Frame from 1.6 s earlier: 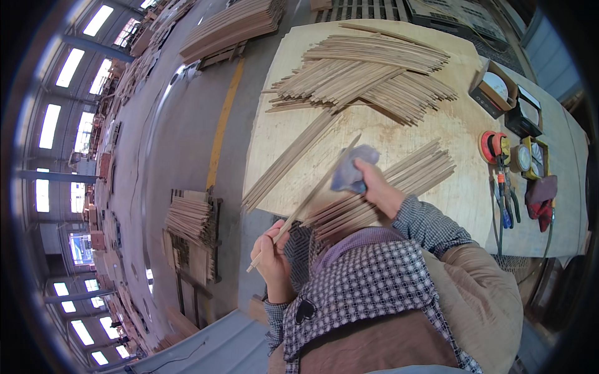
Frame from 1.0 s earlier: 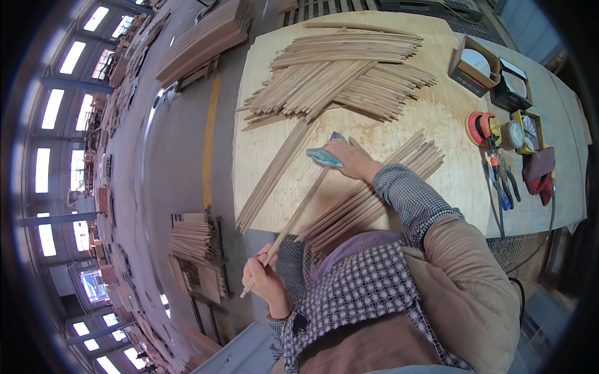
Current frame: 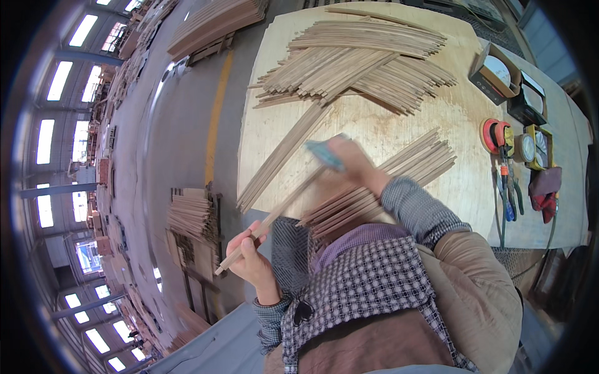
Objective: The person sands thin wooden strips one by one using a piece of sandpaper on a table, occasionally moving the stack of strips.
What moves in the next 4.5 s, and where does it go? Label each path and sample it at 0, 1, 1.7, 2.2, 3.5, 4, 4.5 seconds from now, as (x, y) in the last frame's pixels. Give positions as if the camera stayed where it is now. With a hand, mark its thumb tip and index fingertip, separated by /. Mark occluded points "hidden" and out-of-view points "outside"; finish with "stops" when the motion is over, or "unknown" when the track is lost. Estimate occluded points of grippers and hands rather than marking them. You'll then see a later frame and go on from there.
blue sandpaper: (326, 153) (281, 190) (313, 158) (327, 152) (360, 155) (374, 147) (330, 147)
thin wooden strip: hidden hidden hidden hidden hidden (290, 166) (269, 222)
left hand: (244, 237)/(246, 229) (233, 234)/(233, 229) (234, 233)/(241, 245) (232, 242)/(248, 245) (255, 197)/(257, 201) (254, 205)/(258, 206) (226, 234)/(230, 234)
right hand: (322, 160)/(318, 154) (294, 184)/(295, 183) (314, 170)/(313, 162) (338, 153)/(335, 146) (381, 158)/(359, 144) (382, 161)/(389, 145) (342, 158)/(329, 135)

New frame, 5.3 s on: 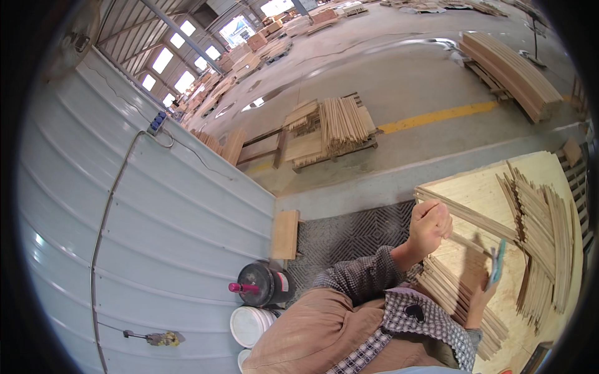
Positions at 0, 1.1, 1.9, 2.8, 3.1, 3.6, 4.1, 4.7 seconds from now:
blue sandpaper: (497, 264) (484, 253) (485, 259) (470, 243) (488, 255) (484, 251) (534, 238) (470, 263)
thin wooden strip: (462, 240) (464, 238) (460, 245) (466, 239) (466, 237) (468, 237) (503, 246) (465, 264)
left hand: (441, 206)/(435, 224) (425, 206)/(425, 236) (403, 187)/(412, 206) (421, 185)/(424, 195) (423, 177)/(418, 188) (430, 182)/(424, 200) (450, 232)/(454, 206) (420, 260)/(421, 257)
right hand: (484, 276)/(495, 262) (478, 260)/(488, 248) (474, 265)/(483, 258) (468, 254)/(473, 249) (478, 256)/(487, 251) (472, 254)/(481, 251) (527, 241)/(529, 232) (483, 265)/(479, 259)

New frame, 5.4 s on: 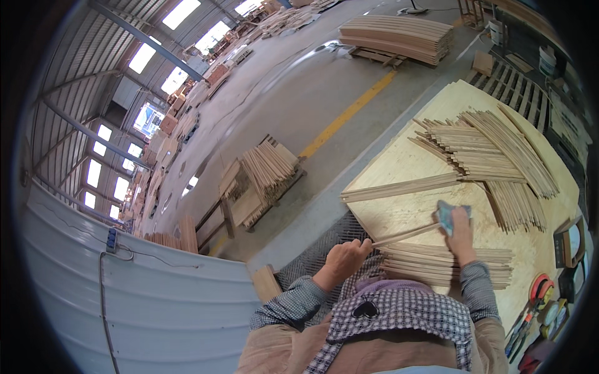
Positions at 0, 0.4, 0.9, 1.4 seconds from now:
blue sandpaper: (449, 217) (427, 223) (452, 215) (443, 212)
thin wooden strip: (412, 233) (403, 234) (402, 235) (395, 233)
left hand: (367, 249)/(363, 246) (362, 248)/(358, 246) (350, 249)/(345, 245) (352, 246)/(346, 244)
right hand: (443, 230)/(449, 211) (427, 236)/(433, 215) (443, 226)/(444, 214) (436, 225)/(439, 212)

